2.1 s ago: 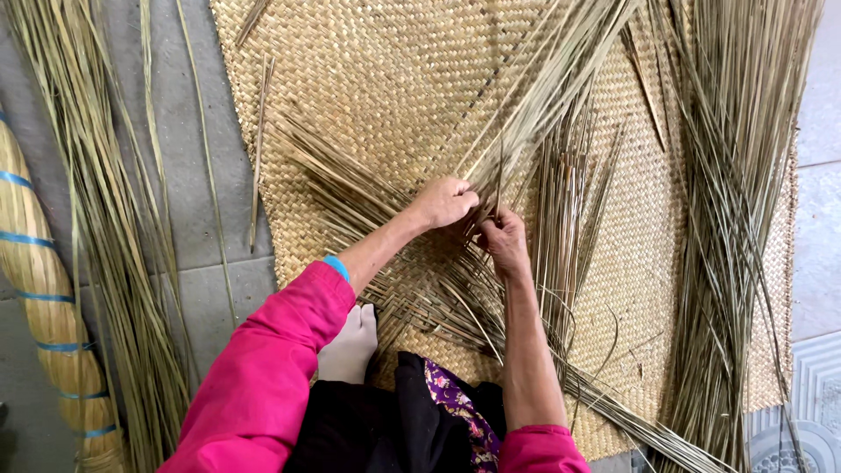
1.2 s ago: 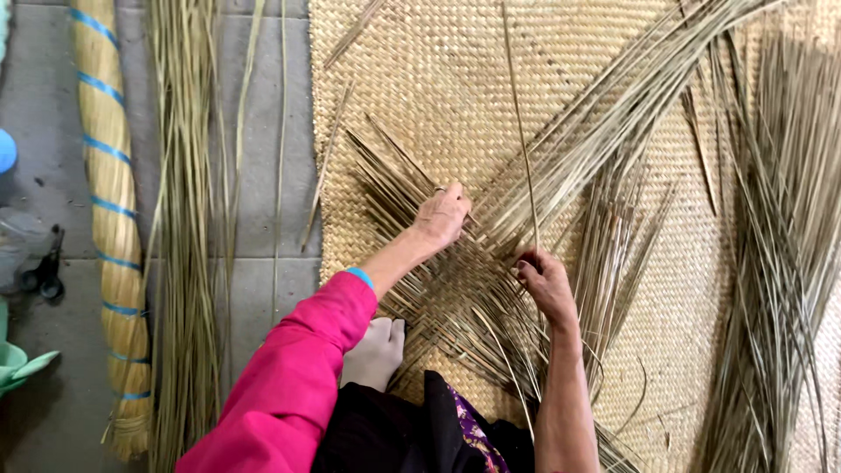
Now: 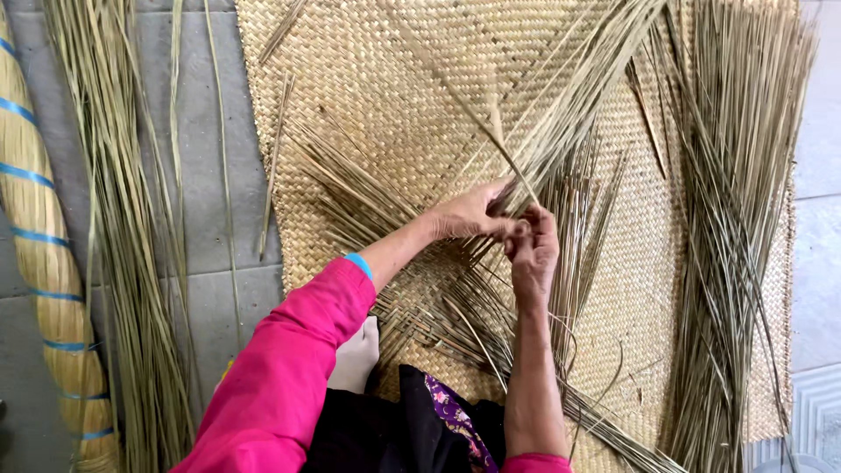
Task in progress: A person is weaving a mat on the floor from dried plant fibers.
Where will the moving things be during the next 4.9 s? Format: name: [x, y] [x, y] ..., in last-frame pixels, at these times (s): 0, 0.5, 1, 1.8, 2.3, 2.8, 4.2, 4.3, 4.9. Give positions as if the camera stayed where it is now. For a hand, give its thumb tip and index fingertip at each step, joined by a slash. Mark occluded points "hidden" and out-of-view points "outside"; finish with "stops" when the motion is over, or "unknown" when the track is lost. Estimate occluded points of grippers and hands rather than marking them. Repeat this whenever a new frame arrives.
partly woven fiber mat with long loose ends: [447, 263] [447, 265] [430, 267] [427, 267] [438, 268] stops
left hand: [525, 238]/[523, 189] [504, 227]/[514, 216] [412, 174]/[407, 161] [395, 189]/[408, 180] [428, 210]/[433, 208] [443, 216]/[438, 208] [448, 221]/[446, 218] [448, 222]/[445, 223] [460, 227]/[456, 228]
right hand: [528, 221]/[521, 212] [509, 221]/[509, 211] [489, 246]/[488, 241] [505, 257]/[500, 249] [486, 251]/[477, 247] [493, 257]/[483, 247] [506, 225]/[502, 222] [487, 227]/[485, 228] [485, 225]/[485, 222]

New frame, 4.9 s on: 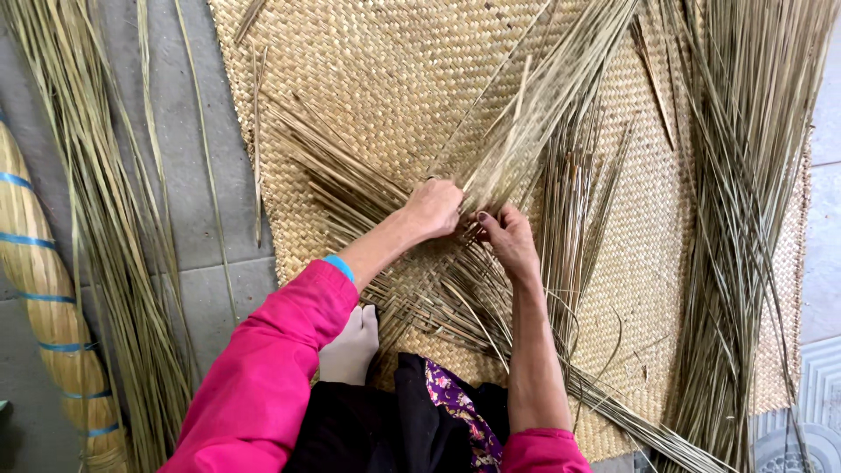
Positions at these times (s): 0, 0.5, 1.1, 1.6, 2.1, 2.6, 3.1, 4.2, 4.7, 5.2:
single dried fiber strand: hidden hidden hidden [623, 191] [504, 125] [468, 160] [454, 160] [474, 128] [478, 142] [472, 118]
left hand: [455, 215]/[451, 216] [466, 224]/[451, 219] [487, 229]/[476, 224] [486, 223]/[482, 221] [485, 203]/[482, 204] [350, 143]/[367, 139] [414, 198]/[416, 196] [443, 203]/[435, 197] [443, 206]/[435, 204] [448, 210]/[435, 207]
right hand: [480, 213]/[480, 210] [477, 215]/[472, 212] [545, 185]/[540, 185] [590, 244]/[591, 245] [481, 209]/[476, 209] [485, 241]/[482, 234] [485, 235]/[481, 227] [472, 223]/[478, 216] [459, 209]/[465, 212] [462, 218]/[468, 222]

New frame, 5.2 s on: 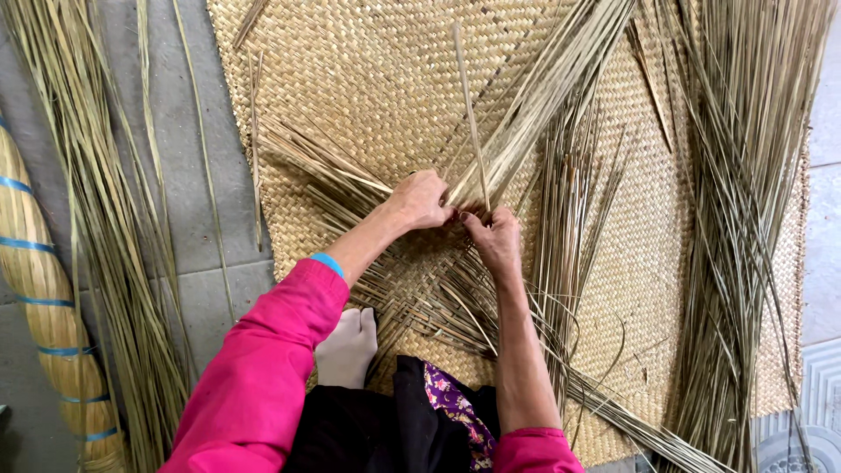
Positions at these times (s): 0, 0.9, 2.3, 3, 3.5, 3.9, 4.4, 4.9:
single dried fiber strand: [472, 121] [496, 103] hidden hidden hidden hidden hidden hidden
left hand: [448, 213]/[435, 210] [480, 220]/[488, 195] [409, 178]/[414, 175] [428, 201]/[428, 200] [442, 200]/[444, 203] [451, 206]/[441, 200] [459, 212]/[456, 212] [487, 222]/[483, 217]
right hand: [463, 220]/[469, 224] [488, 191]/[480, 192] [478, 228]/[471, 226] [478, 239]/[469, 240] [470, 216]/[474, 214] [465, 221]/[473, 212] [479, 205]/[475, 216] [475, 187]/[475, 173]

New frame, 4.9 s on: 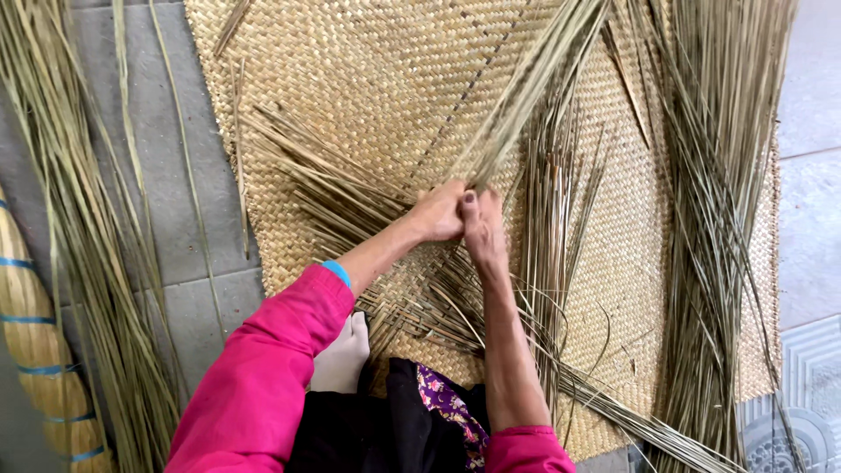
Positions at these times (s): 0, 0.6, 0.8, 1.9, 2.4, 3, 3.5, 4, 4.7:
left hand: [475, 222]/[471, 217] [480, 210]/[467, 209] [484, 205]/[471, 211] [364, 159]/[377, 146] [405, 164]/[415, 154] [398, 185]/[400, 183] [411, 192]/[414, 191] [424, 196]/[428, 187] [437, 206]/[438, 206]
right hand: [462, 188]/[461, 174] [581, 235]/[595, 231] [588, 253]/[591, 257] [479, 233]/[472, 227] [471, 230]/[466, 225] [462, 227]/[456, 220] [456, 222]/[454, 215] [464, 220]/[466, 228] [456, 211]/[457, 212]

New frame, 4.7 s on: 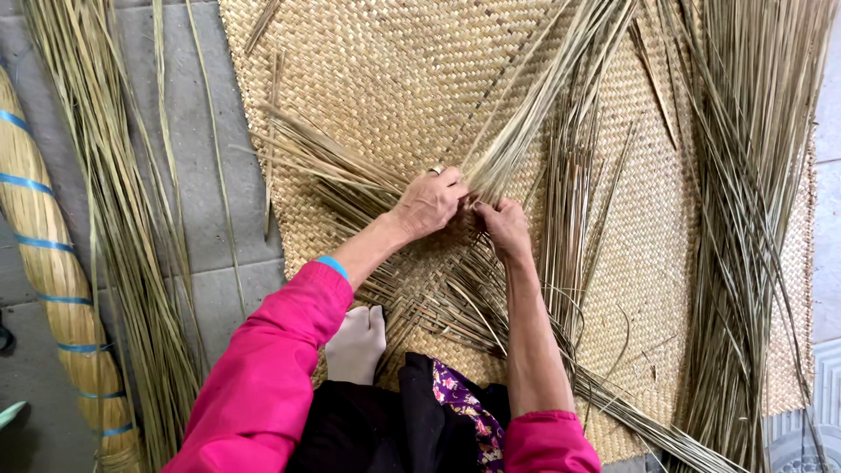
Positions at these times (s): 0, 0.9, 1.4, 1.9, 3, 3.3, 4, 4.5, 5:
left hand: [454, 203]/[455, 203] [457, 204]/[462, 199] [485, 212]/[480, 202] [490, 204]/[480, 202] [490, 206]/[486, 199] [489, 202]/[494, 193] [449, 159]/[463, 141] [373, 144]/[375, 144] [425, 177]/[427, 183]
right hand: [473, 208]/[474, 209] [483, 202]/[480, 194] [494, 203]/[489, 177] [568, 236]/[572, 228] [607, 216]/[602, 207] [506, 236]/[502, 234] [507, 227]/[503, 220] [489, 224]/[484, 215] [487, 218]/[481, 212]

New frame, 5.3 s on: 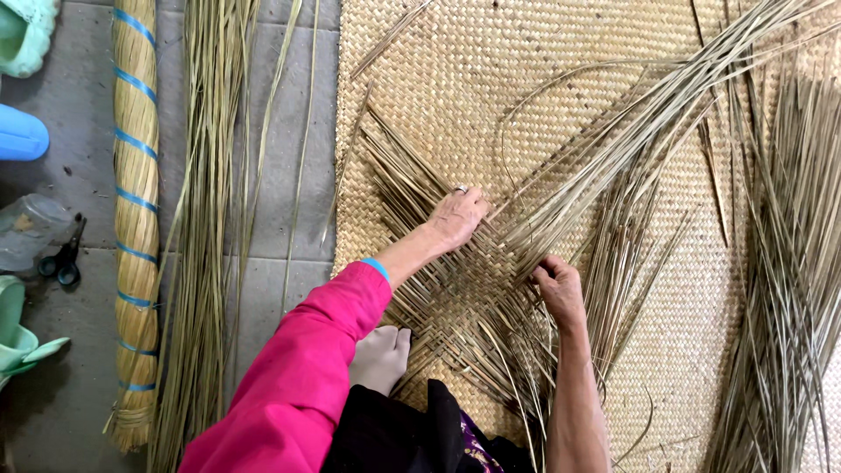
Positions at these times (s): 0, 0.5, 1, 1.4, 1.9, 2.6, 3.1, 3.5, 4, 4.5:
partly woven fiber mat with long loose ends: [473, 277] [483, 284] [483, 285] [481, 285] [480, 285] [480, 286] [480, 285] [493, 286] [491, 292] [497, 290]
left hand: [471, 226]/[475, 223] [498, 240]/[495, 233] [501, 249]/[508, 239] [509, 250]/[504, 243] [504, 248]/[502, 241] [509, 249]/[508, 248] [516, 249]/[517, 246] [556, 258]/[559, 243] [546, 250]/[545, 244] [550, 244]/[552, 243]
right hand: [531, 270]/[526, 263] [537, 278]/[527, 271] [521, 252]/[524, 257] [530, 254]/[535, 248] [528, 255]/[525, 252] [540, 248]/[535, 252] [539, 239]/[546, 244] [571, 207]/[563, 189] [655, 271]/[663, 256] [644, 299]/[641, 295]

